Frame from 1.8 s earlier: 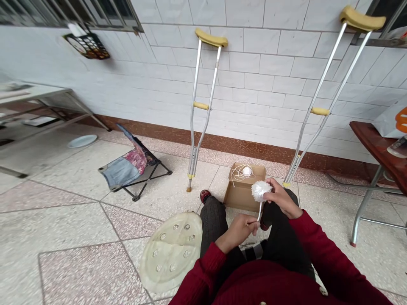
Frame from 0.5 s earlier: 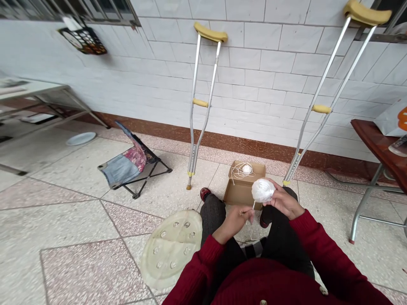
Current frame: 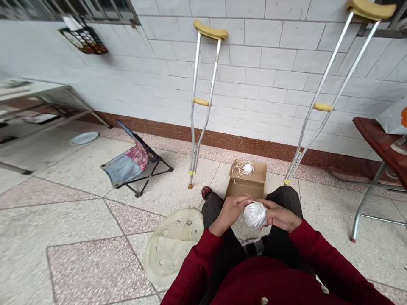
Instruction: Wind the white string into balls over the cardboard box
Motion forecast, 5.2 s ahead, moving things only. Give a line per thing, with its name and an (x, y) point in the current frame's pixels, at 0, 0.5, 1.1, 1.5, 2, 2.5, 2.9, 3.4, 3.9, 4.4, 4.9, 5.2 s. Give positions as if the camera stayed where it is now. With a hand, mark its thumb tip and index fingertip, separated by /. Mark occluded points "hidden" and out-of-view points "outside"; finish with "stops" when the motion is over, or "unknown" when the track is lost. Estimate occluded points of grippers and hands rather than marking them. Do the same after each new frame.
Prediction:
large white string ball: (255, 215) (262, 187) (256, 214) (264, 180) (257, 214) (260, 187) (260, 191) (256, 199) (255, 192) stops
small white string bundle: hidden hidden hidden hidden hidden hidden hidden hidden hidden (255, 213) (253, 205) (255, 200)
left hand: (251, 200)/(254, 205) (259, 216)/(257, 227) (249, 200)/(249, 208) (257, 214)/(256, 226) (250, 202)/(249, 209) (259, 214)/(258, 227) (253, 215)/(253, 222) (243, 198)/(244, 206) (245, 198)/(248, 206) (260, 215)/(261, 224) (250, 205)/(254, 200) (252, 200)/(256, 190)
right hand: (262, 220)/(252, 206) (263, 190)/(267, 181) (263, 220)/(254, 205) (266, 183)/(265, 176) (264, 217)/(254, 205) (263, 189)/(263, 181) (263, 190)/(259, 189) (258, 195)/(255, 197) (254, 187)/(255, 189) (253, 201)/(251, 207) (253, 204)/(251, 210) (256, 199)/(254, 205)

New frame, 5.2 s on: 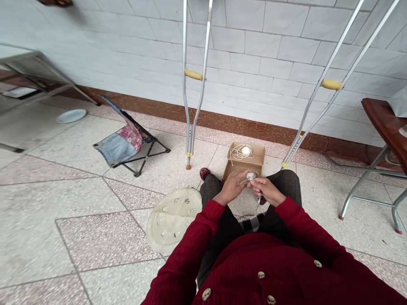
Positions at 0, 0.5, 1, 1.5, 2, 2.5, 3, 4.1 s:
small white string bundle: (250, 182) (249, 179) (246, 174) (246, 176) (255, 185) (247, 191) (246, 194) (245, 207)
left hand: (247, 182)/(251, 173) (247, 178)/(246, 185) (238, 167)/(236, 176) (237, 170)/(236, 177) (252, 196)/(248, 206) (245, 183)/(243, 192) (244, 192)/(243, 199) (244, 196)/(243, 204)
right hand: (251, 181)/(249, 187) (254, 180)/(252, 185) (257, 183)/(254, 189) (261, 184)/(256, 190) (258, 171)/(254, 167) (249, 198)/(242, 196) (250, 201)/(246, 203) (253, 222)/(242, 209)

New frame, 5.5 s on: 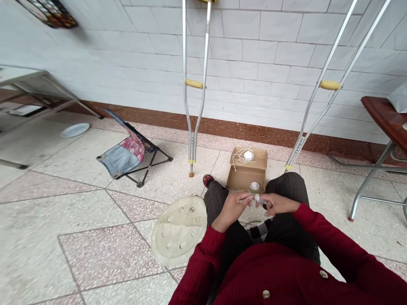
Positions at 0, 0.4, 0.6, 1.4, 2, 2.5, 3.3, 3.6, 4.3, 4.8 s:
small white string bundle: (257, 198) (261, 182) (258, 212) (259, 194) (255, 211) (253, 204) (256, 194) (255, 191) (256, 192) (260, 183)
left hand: (254, 199)/(253, 208) (258, 201)/(257, 210) (254, 196)/(255, 201) (254, 197)/(253, 207) (248, 190)/(247, 198) (249, 190)/(249, 200) (255, 193)/(258, 197) (253, 194)/(258, 194) (254, 191)/(256, 198) (260, 183)/(262, 191)
right hand: (266, 219)/(252, 201) (266, 207)/(255, 184) (275, 232)/(252, 210) (268, 215)/(253, 197) (267, 224)/(250, 211) (264, 220)/(249, 206) (258, 192)/(256, 203) (257, 189)/(256, 201) (259, 191)/(257, 193) (263, 180)/(261, 183)

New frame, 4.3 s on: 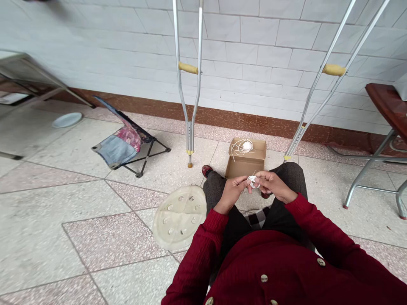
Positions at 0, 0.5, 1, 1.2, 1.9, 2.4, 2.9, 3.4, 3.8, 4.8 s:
small white string bundle: (253, 181) (258, 172) (257, 174) (258, 176) (255, 175) (254, 176) (253, 175) (255, 180) (258, 184) (257, 188)
left hand: (252, 180)/(254, 186) (258, 172)/(260, 180) (256, 173)/(258, 179) (258, 174)/(262, 177) (255, 175)/(257, 179) (253, 175)/(256, 174) (251, 174)/(254, 171) (255, 177)/(257, 176) (255, 180)/(259, 180) (259, 183)/(259, 190)
right hand: (256, 180)/(255, 182) (260, 169)/(259, 173) (261, 172)/(257, 177) (261, 172)/(257, 177) (258, 178)/(256, 174) (262, 176)/(258, 173) (259, 170)/(255, 174) (257, 178)/(257, 175) (259, 185)/(254, 183) (260, 186)/(255, 185)

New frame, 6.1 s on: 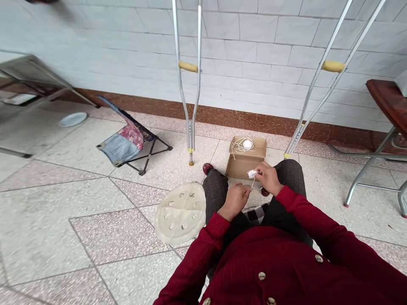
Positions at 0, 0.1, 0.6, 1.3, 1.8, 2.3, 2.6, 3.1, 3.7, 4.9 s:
small white string bundle: (252, 175) (252, 178) (251, 183) (252, 179) (252, 186) (253, 181) (252, 181) (253, 176) (252, 180) (250, 176)
left hand: (252, 188)/(252, 196) (249, 186)/(251, 192) (251, 180)/(252, 189) (251, 177)/(251, 186) (247, 176)/(247, 184) (249, 179)/(249, 185) (251, 178)/(252, 188) (252, 186)/(252, 192) (251, 182)/(252, 190) (249, 182)/(248, 186)
right hand: (256, 174)/(255, 175) (255, 177)/(254, 179) (254, 184)/(255, 184) (256, 179)/(256, 179) (256, 185)/(255, 185) (258, 180)/(257, 180) (254, 181)/(255, 173) (258, 177)/(256, 175) (253, 183)/(251, 177) (250, 181)/(250, 178)

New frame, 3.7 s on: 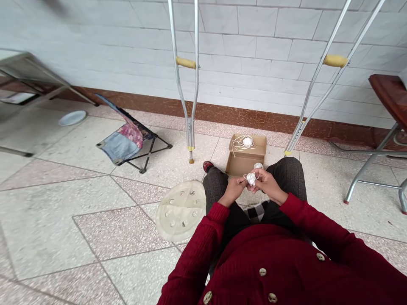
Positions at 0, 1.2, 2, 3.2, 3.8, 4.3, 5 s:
small white string bundle: (251, 179) (249, 174) (248, 181) (249, 168) (254, 176) (255, 198) (254, 185)
left hand: (250, 181)/(251, 188) (248, 181)/(248, 184) (247, 189)/(247, 197) (254, 183)/(254, 192) (250, 179)/(249, 184) (251, 184)/(248, 191) (250, 184)/(249, 190)
right hand: (252, 182)/(250, 175) (249, 180)/(249, 177) (250, 178)/(253, 179) (253, 168)/(256, 170) (254, 177)/(259, 177) (258, 197)/(260, 195) (256, 186)/(259, 186)

